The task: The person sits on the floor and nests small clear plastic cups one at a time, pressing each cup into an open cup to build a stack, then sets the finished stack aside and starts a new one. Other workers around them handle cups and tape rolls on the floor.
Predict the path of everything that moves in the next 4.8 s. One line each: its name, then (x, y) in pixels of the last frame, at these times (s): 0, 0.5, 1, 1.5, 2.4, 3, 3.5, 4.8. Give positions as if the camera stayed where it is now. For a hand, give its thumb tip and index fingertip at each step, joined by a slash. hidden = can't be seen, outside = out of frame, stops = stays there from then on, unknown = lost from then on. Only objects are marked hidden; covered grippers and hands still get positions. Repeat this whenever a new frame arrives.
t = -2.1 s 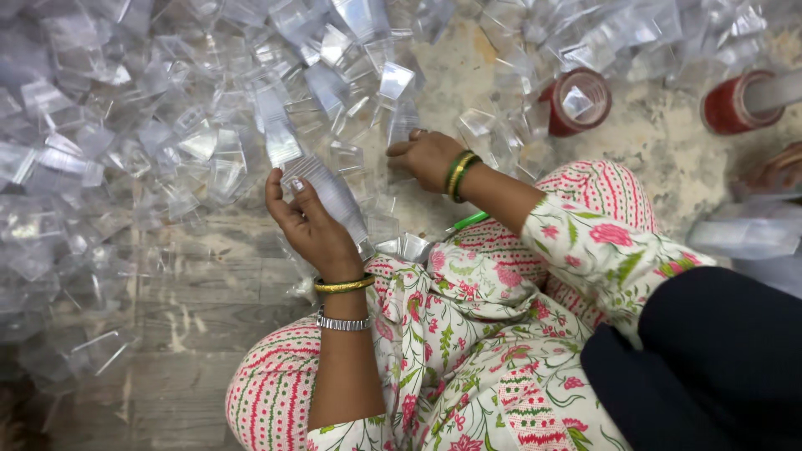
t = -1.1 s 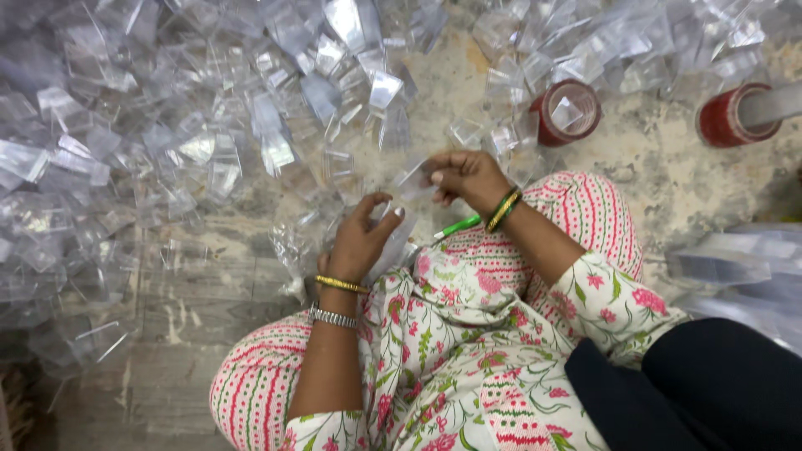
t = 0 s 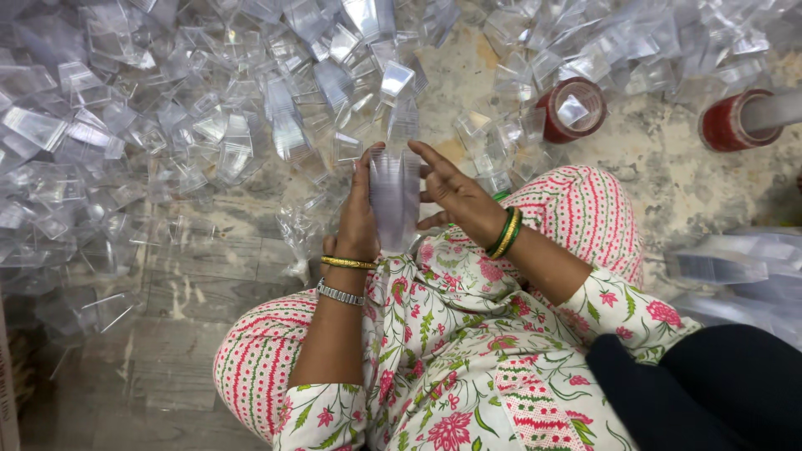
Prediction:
tall stack of clear plastic cups: (393, 200) (421, 206) (441, 190) (445, 191) (464, 168) (467, 166) (457, 200) (387, 212)
left hand: (355, 163)/(383, 143) (355, 180)/(411, 156) (412, 219)/(419, 185) (414, 225)/(422, 194) (402, 221)/(424, 224) (408, 233)/(428, 224) (396, 214)/(408, 216) (345, 201)/(394, 193)
right hand: (432, 181)/(421, 146) (436, 213)/(439, 151) (445, 207)/(478, 140) (449, 211)/(483, 144) (462, 187)/(511, 129) (470, 191)/(516, 124) (475, 217)/(480, 141) (568, 83)/(578, 79)

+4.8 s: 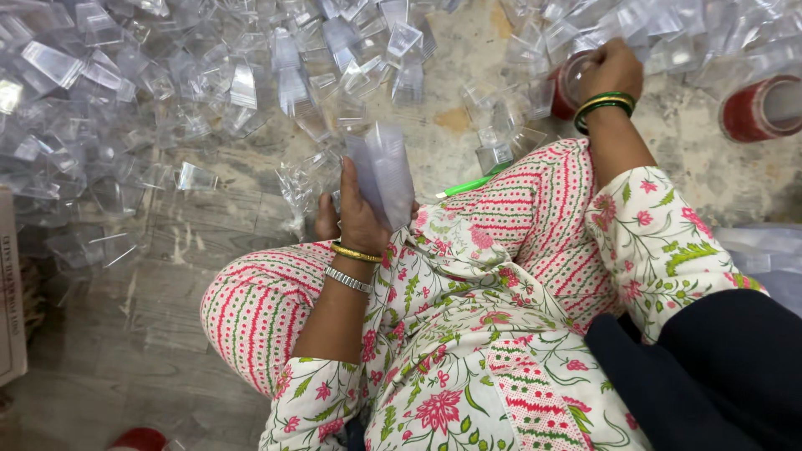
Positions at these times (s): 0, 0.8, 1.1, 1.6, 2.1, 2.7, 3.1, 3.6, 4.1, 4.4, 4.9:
tall stack of clear plastic cups: (383, 175) (387, 175) (385, 176) (386, 174) (390, 172) (418, 182) (427, 163) (485, 165) (660, 110) hidden hidden
clear plastic cup: (579, 78) (575, 110) (582, 114) (593, 82) hidden hidden hidden hidden hidden hidden hidden
clear plastic cup: hidden hidden (492, 154) (492, 154) (460, 151) (420, 141) hidden hidden hidden hidden hidden
left hand: (342, 160)/(393, 158) (351, 160)/(389, 150) (349, 160)/(392, 154) (352, 160)/(388, 151) (359, 153)/(391, 154) (376, 162)/(406, 153) (352, 152)/(420, 138) (322, 170)/(411, 146) (322, 163)/(374, 149) (341, 162)/(369, 155) (265, 135)/(260, 124)
right hand: (587, 57)/(598, 53) (566, 95)/(565, 101) (571, 98)/(585, 119) (632, 42)/(621, 59) (467, 162)/(475, 143) (461, 129)/(450, 117) (438, 162)/(445, 105) (512, 162)/(479, 109) (633, 117)/(669, 64) (636, 228)/(648, 207) (553, 75)/(558, 59)

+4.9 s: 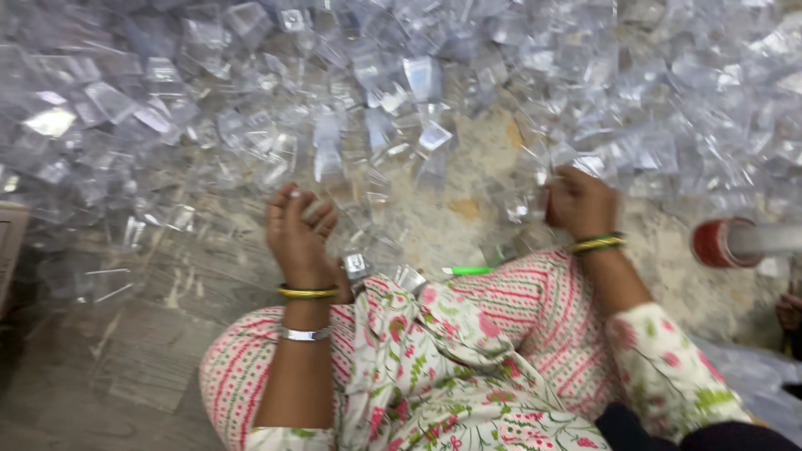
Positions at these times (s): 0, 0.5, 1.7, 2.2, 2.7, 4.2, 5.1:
short stack of clear plastic cups: hidden hidden (410, 200) (431, 240) (424, 229) stops
left hand: (297, 197)/(293, 185) (319, 200)/(311, 187) (365, 205)/(359, 198) (428, 262)/(427, 219) (422, 246)/(419, 211) (424, 244)/(426, 215) (426, 243)/(429, 210)
right hand: (556, 184)/(561, 172) (329, 182)/(313, 124) (423, 209)/(398, 194) (449, 223)/(438, 210) (466, 211)/(451, 216) (452, 225)/(446, 218) (453, 228)/(444, 222)

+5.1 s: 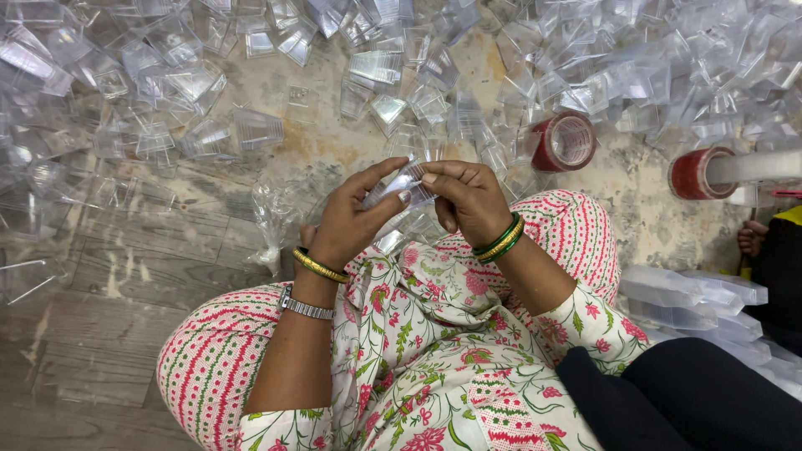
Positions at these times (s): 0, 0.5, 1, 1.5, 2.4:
short stack of clear plastic cups: (397, 188) (398, 189) (369, 191) (350, 189) (362, 200)
clear plastic cup: hidden hidden (456, 140) (450, 173) hidden
left hand: (403, 200)/(405, 161) (399, 200)/(402, 164) (373, 166)/(356, 153) (337, 152)/(340, 153) (360, 165)/(357, 169)
right hand: (433, 179)/(421, 172) (431, 179)/(418, 174) (475, 140)/(465, 139) (467, 155)/(467, 152) (431, 160)/(428, 148)

